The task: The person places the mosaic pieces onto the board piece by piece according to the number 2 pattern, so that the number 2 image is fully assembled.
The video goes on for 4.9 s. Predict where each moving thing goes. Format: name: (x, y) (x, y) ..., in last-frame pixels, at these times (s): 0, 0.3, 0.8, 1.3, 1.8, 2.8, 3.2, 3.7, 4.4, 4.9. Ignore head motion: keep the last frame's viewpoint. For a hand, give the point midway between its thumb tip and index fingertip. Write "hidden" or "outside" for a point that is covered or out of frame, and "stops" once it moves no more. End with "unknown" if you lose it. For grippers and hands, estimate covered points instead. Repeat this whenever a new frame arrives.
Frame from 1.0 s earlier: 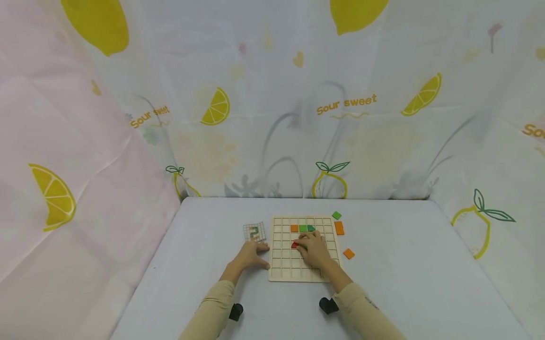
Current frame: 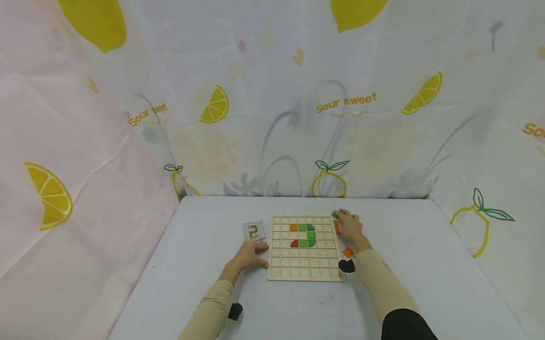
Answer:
green square tile: (335, 214) (334, 215) (339, 216) (344, 218) (356, 225) (361, 238) (362, 239) (363, 239) (303, 241) (291, 243)
right hand: (332, 217) (329, 216) (334, 220) (340, 219) (351, 226) (357, 238) (358, 240) (361, 241) (299, 242) (284, 248)

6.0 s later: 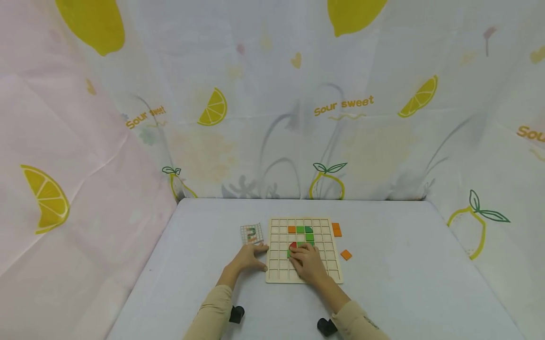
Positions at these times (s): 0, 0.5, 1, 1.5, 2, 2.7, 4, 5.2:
orange square tile: (346, 255) (346, 255) (346, 255) (347, 255) (347, 255) (291, 251) (291, 259) (291, 263)
right hand: (284, 258) (283, 256) (312, 244) (340, 255) (343, 258) (287, 254) (286, 264) (282, 269)

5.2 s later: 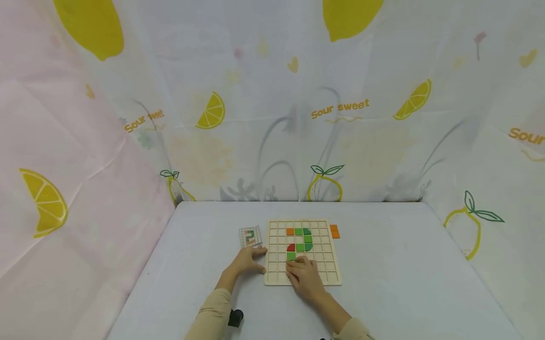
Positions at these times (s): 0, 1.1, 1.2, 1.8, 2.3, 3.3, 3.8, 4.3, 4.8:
orange square tile: (336, 235) (336, 235) (336, 235) (336, 235) (342, 241) (349, 247) (302, 258) (298, 259) (297, 263)
orange square tile: (334, 228) (334, 228) (334, 228) (334, 228) (339, 234) (345, 236) stops
right hand: (281, 271) (281, 271) (282, 271) (330, 232) (334, 239) (345, 250) (298, 261) (290, 264) (289, 265)

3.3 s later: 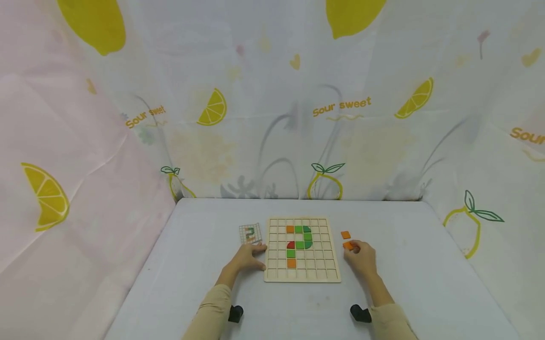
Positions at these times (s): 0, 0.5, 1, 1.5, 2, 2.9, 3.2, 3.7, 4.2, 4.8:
orange square tile: (348, 246) (302, 255) (298, 257) (297, 261) (298, 263) stops
orange square tile: (346, 234) (346, 234) (346, 234) (346, 234) (346, 234) (346, 234) (345, 234) (347, 236) (346, 240) (322, 253)
right hand: (345, 248) (298, 258) (289, 261) (288, 263) (289, 266) (340, 239) (343, 240) (344, 238) (343, 242) (318, 256)

